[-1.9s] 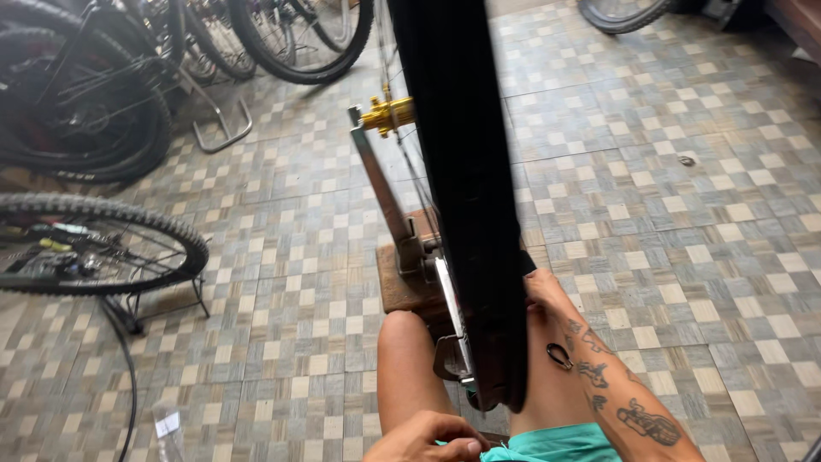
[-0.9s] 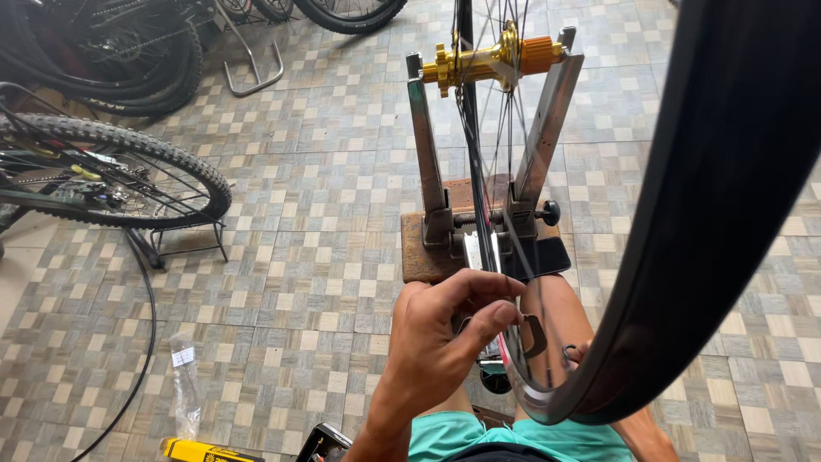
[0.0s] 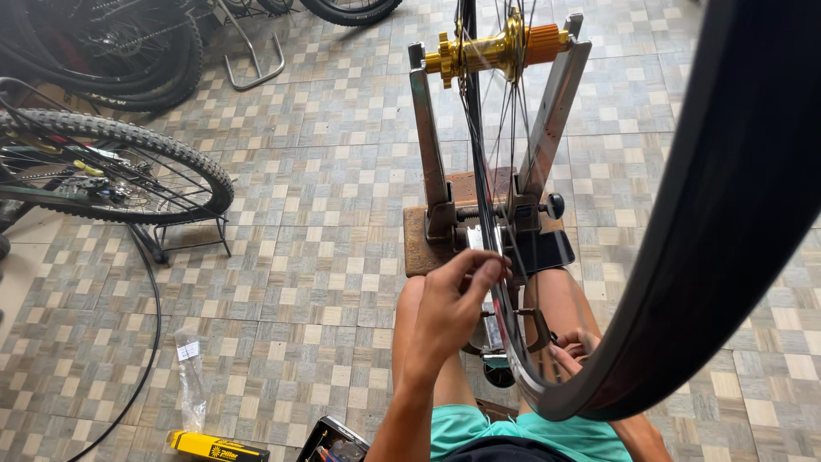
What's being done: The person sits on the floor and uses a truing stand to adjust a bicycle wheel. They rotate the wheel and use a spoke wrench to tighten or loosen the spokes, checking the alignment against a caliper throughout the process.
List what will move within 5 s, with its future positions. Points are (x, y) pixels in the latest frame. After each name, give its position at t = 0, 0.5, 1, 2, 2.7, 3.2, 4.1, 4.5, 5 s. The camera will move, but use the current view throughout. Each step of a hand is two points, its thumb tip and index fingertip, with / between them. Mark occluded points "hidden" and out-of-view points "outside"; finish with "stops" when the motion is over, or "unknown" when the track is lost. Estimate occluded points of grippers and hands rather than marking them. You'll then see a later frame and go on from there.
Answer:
black bicycle wheel with gold hub: (490, 53) (495, 53) (475, 62) (497, 55) (492, 49) stops
ring-handled spoke wrench: (553, 339) (554, 339) hidden hidden (517, 254) (518, 263) (530, 242) (519, 279) (506, 271)
left hand: (498, 268)/(508, 263) (491, 235)/(493, 225) (494, 259)/(494, 237) (523, 257)/(514, 233) (517, 257)/(513, 238) (520, 260)/(512, 236) (517, 254)/(506, 221) (515, 245)/(504, 213) (513, 243)/(503, 210)
right hand: (554, 347)/(562, 342) (561, 343)/(566, 339) (563, 280)/(557, 260) (520, 255)/(510, 246) (508, 255)/(502, 248) (506, 274)/(509, 252) (535, 249)/(533, 242) (522, 288)/(516, 282) (496, 282)/(507, 266)

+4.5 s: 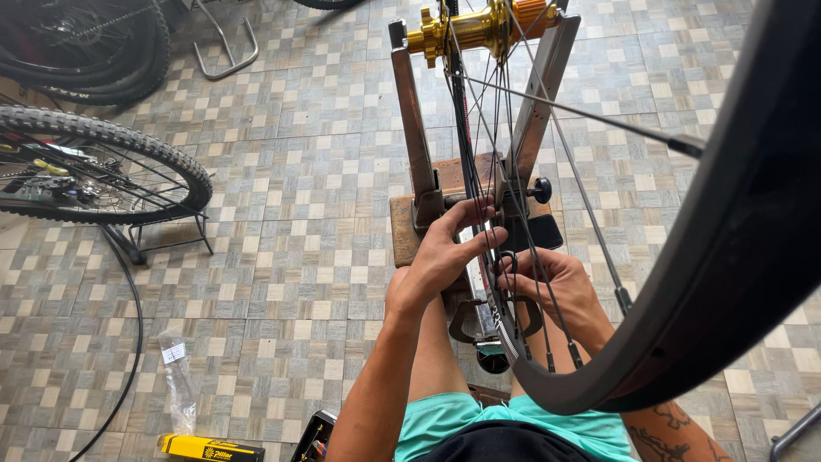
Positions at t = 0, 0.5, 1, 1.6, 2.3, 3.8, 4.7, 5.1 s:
ring-handled spoke wrench: (507, 268) (494, 261) (490, 260) (518, 242) (525, 265) (501, 252) (516, 220) (505, 263)
left hand: (502, 235)/(490, 202) (500, 232)/(488, 199) (498, 231)/(487, 197) (481, 215)/(454, 188) (476, 229)/(472, 208) (507, 258)/(496, 229) (504, 254)/(489, 218) (498, 240)/(486, 202)
right hand: (510, 277)/(504, 271) (484, 273)/(495, 256) (498, 265)/(486, 258) (518, 249)/(516, 247) (530, 273)/(527, 269) (495, 260)/(499, 246) (522, 229)/(520, 227) (507, 276)/(506, 268)

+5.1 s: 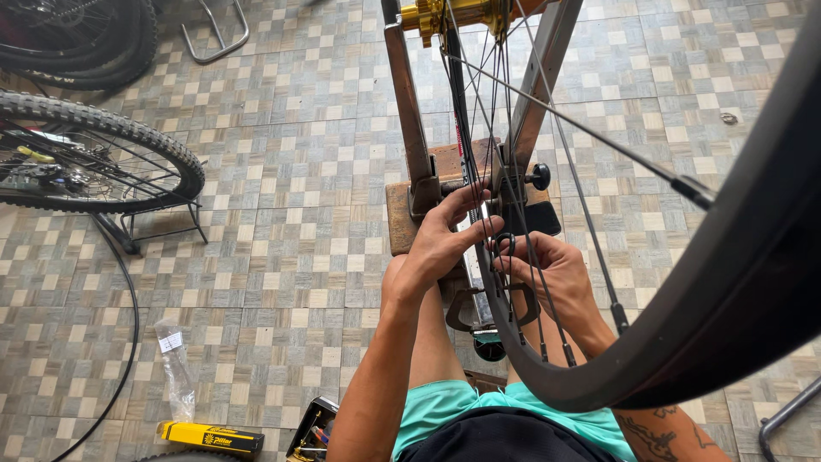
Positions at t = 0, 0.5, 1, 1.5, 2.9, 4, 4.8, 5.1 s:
ring-handled spoke wrench: (503, 248) (491, 248) (488, 247) (511, 239) (500, 213) (494, 217) (493, 216) (516, 219)
left hand: (496, 225)/(484, 186) (494, 225)/(483, 188) (495, 226)/(483, 188) (485, 208)/(456, 175) (507, 233)/(484, 196) (489, 218)/(486, 199) (496, 220)/(475, 213) (507, 235)/(485, 194)
right hand: (506, 261)/(505, 253) (487, 261)/(494, 242) (500, 246)/(492, 242) (516, 246)/(515, 245) (499, 227)/(496, 222) (492, 234)/(494, 226) (497, 228)/(494, 221) (517, 234)/(517, 228)

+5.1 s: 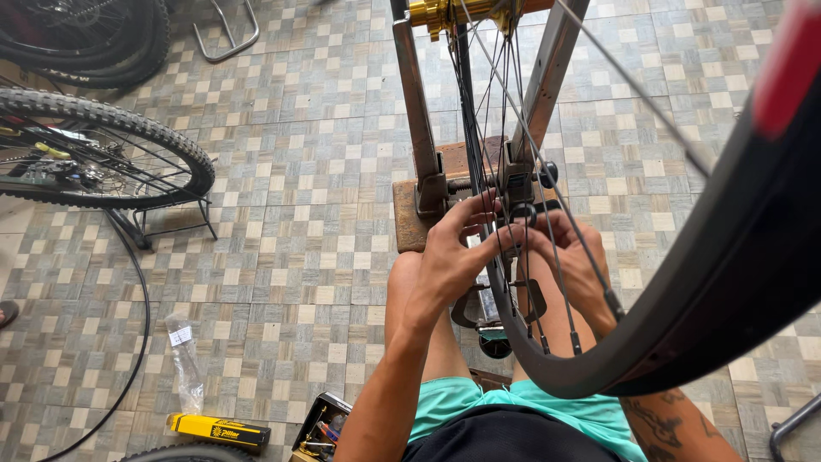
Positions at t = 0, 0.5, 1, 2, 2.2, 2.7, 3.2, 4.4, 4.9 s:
ring-handled spoke wrench: (523, 219) (509, 242) (503, 237) (526, 235) (523, 238) (519, 242) (522, 243) (497, 234) (524, 230)
left hand: (514, 235)/(492, 194) (510, 218)/(490, 179) (502, 242)/(489, 235) (497, 222)/(491, 190) (490, 193)/(479, 159) (490, 193)/(477, 160) (491, 203)/(482, 168) (506, 234)/(477, 241) (513, 235)/(497, 194)
right hand: (524, 234)/(524, 229) (517, 253)/(512, 244) (503, 253)/(519, 232) (531, 246)/(529, 237) (532, 253)/(528, 245) (527, 255)/(522, 246) (527, 258)/(528, 250) (498, 248)/(497, 235) (527, 244)/(527, 234)

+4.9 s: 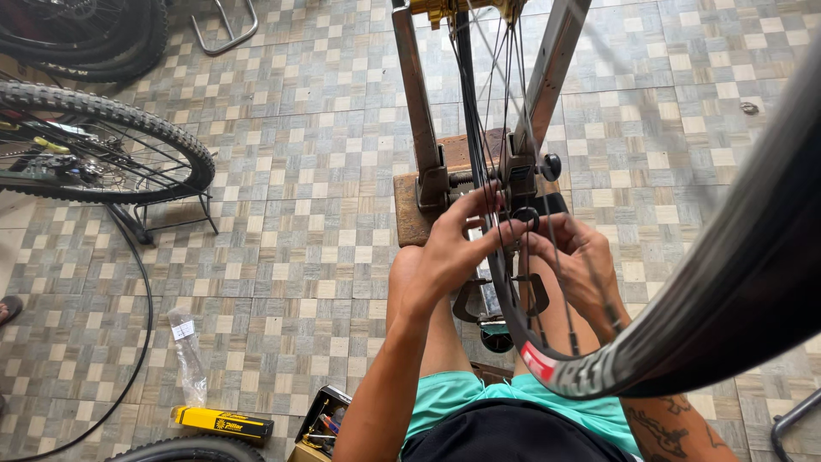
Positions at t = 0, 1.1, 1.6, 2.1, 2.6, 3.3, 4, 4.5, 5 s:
ring-handled spoke wrench: (525, 223) (527, 235) (526, 238) (526, 239) (527, 238) (530, 240) stops
left hand: (514, 228)/(498, 188) (518, 241)/(505, 207) (522, 244)/(508, 211) (502, 202)/(471, 162) (456, 187)/(452, 168) (473, 216)/(469, 174) (509, 229)/(478, 173) (459, 220)/(442, 199) (457, 221)/(447, 207)
right hand: (528, 238)/(528, 228) (530, 242)/(530, 237) (532, 245)/(530, 241) (530, 249)/(530, 247) (532, 248)/(530, 243) (534, 253)/(533, 248) stops

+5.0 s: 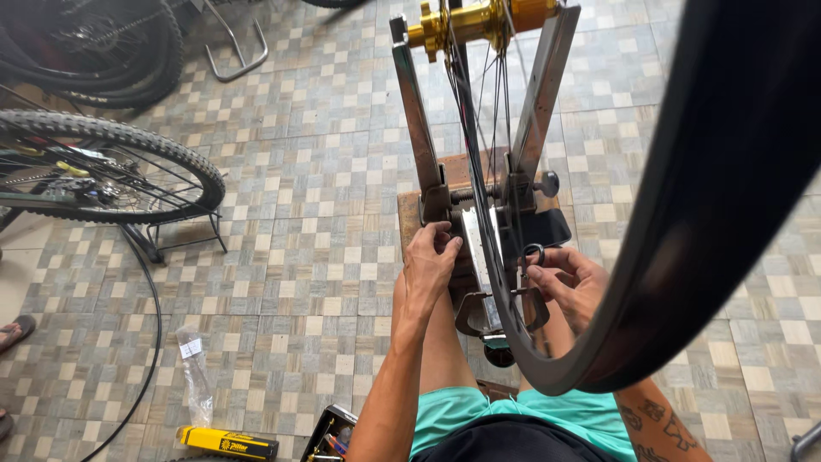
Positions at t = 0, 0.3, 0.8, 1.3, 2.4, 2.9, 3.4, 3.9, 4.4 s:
black bicycle wheel with gold hub: (476, 23) (476, 26) (475, 27) (476, 24) (473, 24) (469, 25) (459, 32) (471, 27) (407, 44)
ring-handled spoke wrench: (531, 259) (531, 259) (531, 261) (530, 259) (528, 259) (528, 259) (531, 260) (527, 263) (513, 256)
left hand: (457, 239)/(447, 225) (461, 230)/(453, 215) (465, 223)/(458, 207) (466, 222)/(460, 208) (477, 223)/(478, 209) (499, 256)/(501, 253) (519, 279)/(517, 271) (503, 274)/(504, 270) (450, 232)/(440, 205)
right hand: (534, 270)/(533, 263) (532, 269)/(533, 264) (533, 269)/(532, 265) (534, 268)/(533, 261) (533, 271)/(532, 262) (533, 272)/(531, 263) (536, 274)/(533, 264) (531, 270)/(528, 263) (513, 270)/(512, 264)

